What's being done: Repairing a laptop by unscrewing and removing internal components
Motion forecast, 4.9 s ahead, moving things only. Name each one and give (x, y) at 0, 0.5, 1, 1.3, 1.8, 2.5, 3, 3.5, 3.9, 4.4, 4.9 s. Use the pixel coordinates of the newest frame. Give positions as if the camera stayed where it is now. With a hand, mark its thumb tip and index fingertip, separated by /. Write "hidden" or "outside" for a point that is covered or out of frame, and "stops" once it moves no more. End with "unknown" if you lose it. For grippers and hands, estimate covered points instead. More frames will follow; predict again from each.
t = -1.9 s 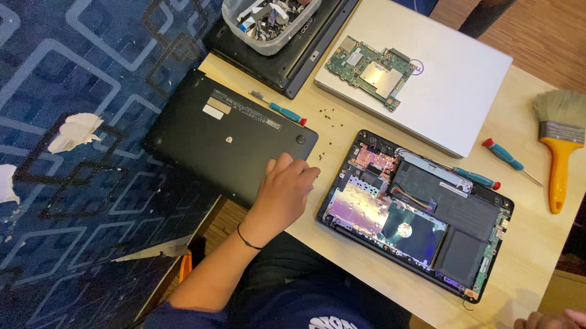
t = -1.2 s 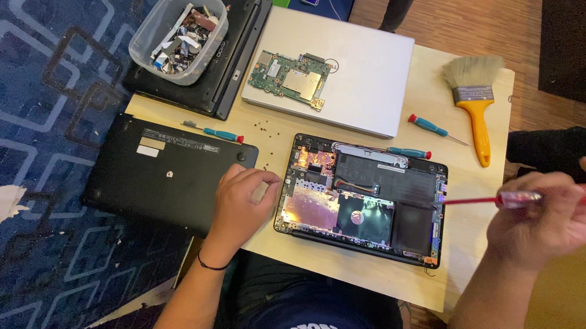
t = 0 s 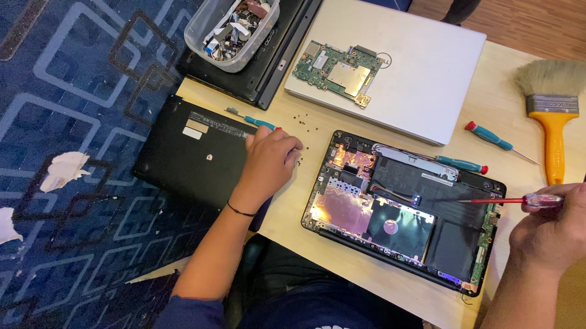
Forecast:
red-handled screwdriver: (536, 202) (534, 201) (532, 201) (533, 202) (529, 203) (494, 214) (489, 205) (492, 202) (504, 205) (498, 226) (515, 220)
left hand: (294, 155)/(299, 153) (294, 153)/(298, 150) (293, 167)/(298, 167) (292, 166)/(296, 169) (308, 178)/(310, 175) (313, 175)/(318, 172) (299, 132)/(306, 129) (313, 128)/(314, 131) (348, 149)/(349, 146) (403, 201)/(400, 198) (334, 150)/(336, 147)
right hand: (580, 187)/(549, 200) (571, 188)/(547, 204) (560, 191)/(544, 202) (552, 191)/(543, 200) (563, 191)/(543, 205) (530, 217)/(550, 210) (520, 206)/(547, 198) (518, 195)/(548, 196) (539, 206)/(555, 202) (542, 253)/(555, 224) (557, 243)/(572, 219)

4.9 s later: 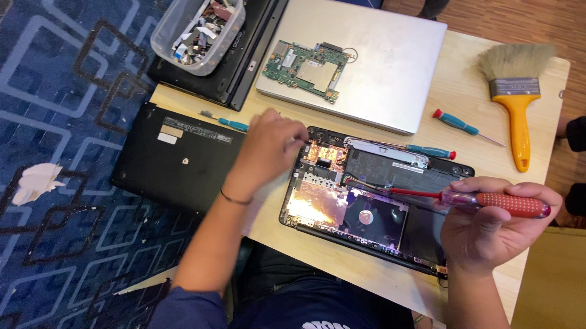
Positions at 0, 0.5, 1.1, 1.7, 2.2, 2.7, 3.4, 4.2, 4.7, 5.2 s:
red-handled screwdriver: (467, 199) (458, 192) (454, 189) (525, 127) (494, 109) (484, 115) (472, 126) (478, 127) stops
tiny black screw: hidden hidden hidden (393, 127) (392, 125) (395, 130) (397, 134) stops
left hand: (302, 145)/(304, 142) (267, 139)/(274, 145) (264, 167)/(263, 168) (391, 119)/(387, 115) (386, 124)/(387, 125) (388, 129)/(391, 129) (388, 129)/(391, 131) (395, 135)/(396, 133) stops
right hand: (500, 217)/(519, 194) (487, 197)/(507, 184) (482, 190)/(501, 182) outside (520, 104)/(577, 76) (501, 118)/(560, 87) (473, 138)/(536, 111) (478, 138)/(543, 112) (481, 134)/(545, 103) (483, 136)/(545, 104)

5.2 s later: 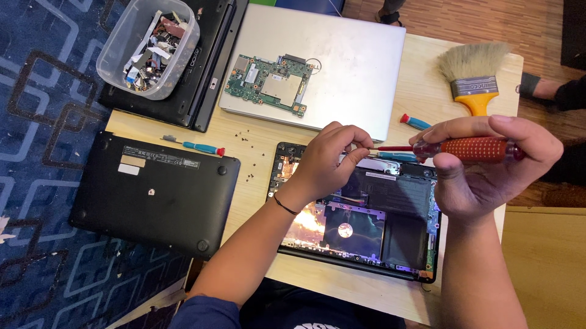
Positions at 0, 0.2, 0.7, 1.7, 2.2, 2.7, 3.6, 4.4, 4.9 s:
red-handled screwdriver: (440, 149) (440, 150) (442, 147) (422, 136) (421, 143) (423, 155) (431, 160) (429, 161) (424, 154)
tiny black screw: (370, 149) (370, 149) (374, 152) (392, 171) hidden hidden hidden hidden hidden
left hand: (366, 150)/(368, 147) (367, 150)/(369, 148) (366, 155)/(371, 141) (366, 179)/(372, 174) (368, 180)/(377, 170) (395, 170)/(407, 158) (425, 174)/(429, 131) (406, 167)/(426, 143) (248, 149)/(253, 140)
right hand: (444, 161)/(499, 128) (441, 163)/(498, 131) (445, 156)/(497, 122) (411, 138)/(427, 107) (395, 156)/(421, 126) (387, 160)/(434, 166) (441, 151)/(425, 152) (418, 167)/(438, 159) (416, 159)/(440, 157)

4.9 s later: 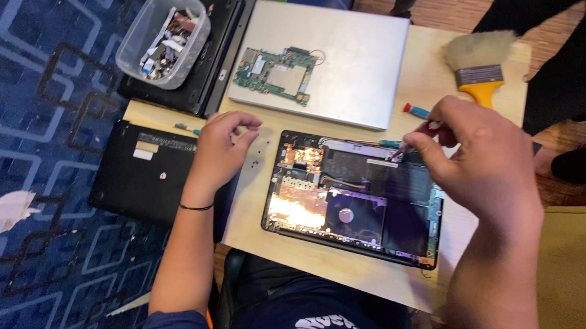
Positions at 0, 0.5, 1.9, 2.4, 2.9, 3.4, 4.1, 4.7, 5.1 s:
red-handled screwdriver: (421, 133) (415, 136) hidden outside outside outside outside (427, 264) (431, 227)
tiny black screw: hidden hidden hidden hidden (326, 311) (321, 307) (327, 277) (360, 226) hidden
left hand: (254, 133)/(259, 125) (256, 157)/(258, 154) outside (314, 312)/(316, 303) (322, 311)/(325, 305) (317, 306)/(321, 303) (323, 276)/(326, 272) (358, 229)/(357, 220) (324, 200)/(326, 183)
right hand: (413, 139)/(436, 136) (410, 133)/(420, 118) (466, 252)/(493, 246) outside outside outside outside (432, 268)/(495, 278) (433, 226)/(489, 230)

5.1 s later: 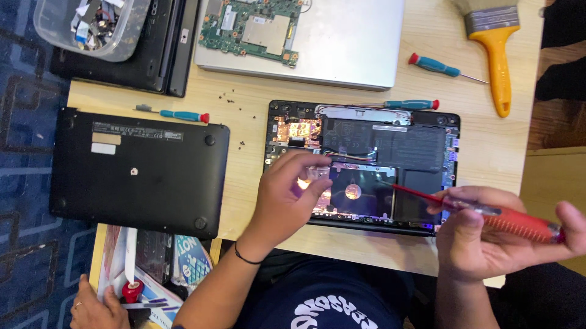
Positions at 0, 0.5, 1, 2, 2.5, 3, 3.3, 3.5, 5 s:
red-handled screwdriver: (471, 209) (388, 176) (365, 169) (358, 165) (338, 168) (336, 161) hidden hidden (319, 149)
left hand: (330, 183)/(331, 163) (315, 159)/(325, 156) (317, 160)/(323, 159) (350, 180)/(352, 160) (345, 175)/(345, 159) (336, 165)/(356, 116) (322, 171)/(358, 112) (341, 172)/(361, 109) (339, 167)/(360, 139)
right hand: (471, 207)/(549, 211) (376, 176)/(432, 160) (356, 172)/(398, 159) (350, 174)/(388, 159) (329, 179)/(338, 153) (325, 172)/(349, 151) (347, 171)/(326, 166) (319, 168)/(357, 163) (348, 190)/(333, 181)

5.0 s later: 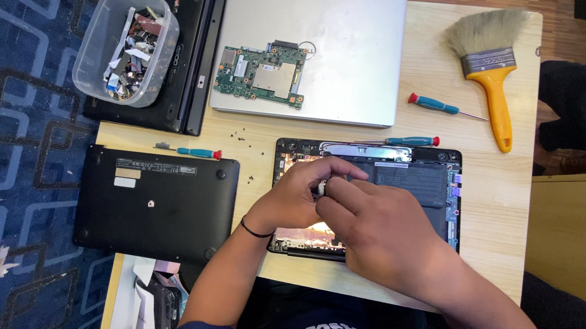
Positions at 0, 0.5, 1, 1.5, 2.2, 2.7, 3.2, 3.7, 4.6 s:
red-handled screwdriver: (323, 188) (326, 190) (322, 189) (340, 184) (325, 188) (361, 193) (405, 173) (393, 189) (417, 184)
tiny black screw: hidden hidden hidden hidden hidden hidden hidden (287, 185) (300, 173)
left hand: (343, 205)/(362, 179) (333, 202)/(346, 194) (352, 202)/(336, 197) (350, 200)/(346, 200) (328, 196)/(335, 189) (241, 181)/(242, 173) (244, 188)/(242, 186) (273, 194)/(274, 188) (297, 177)/(300, 172)
right hand: (351, 228)/(337, 220) (353, 234)/(336, 223) (353, 232)/(330, 220) (340, 225)/(342, 203) (355, 221)/(342, 202) (378, 203)/(371, 186) (420, 185)/(422, 164) (414, 211)/(422, 172) (448, 205)/(456, 170)

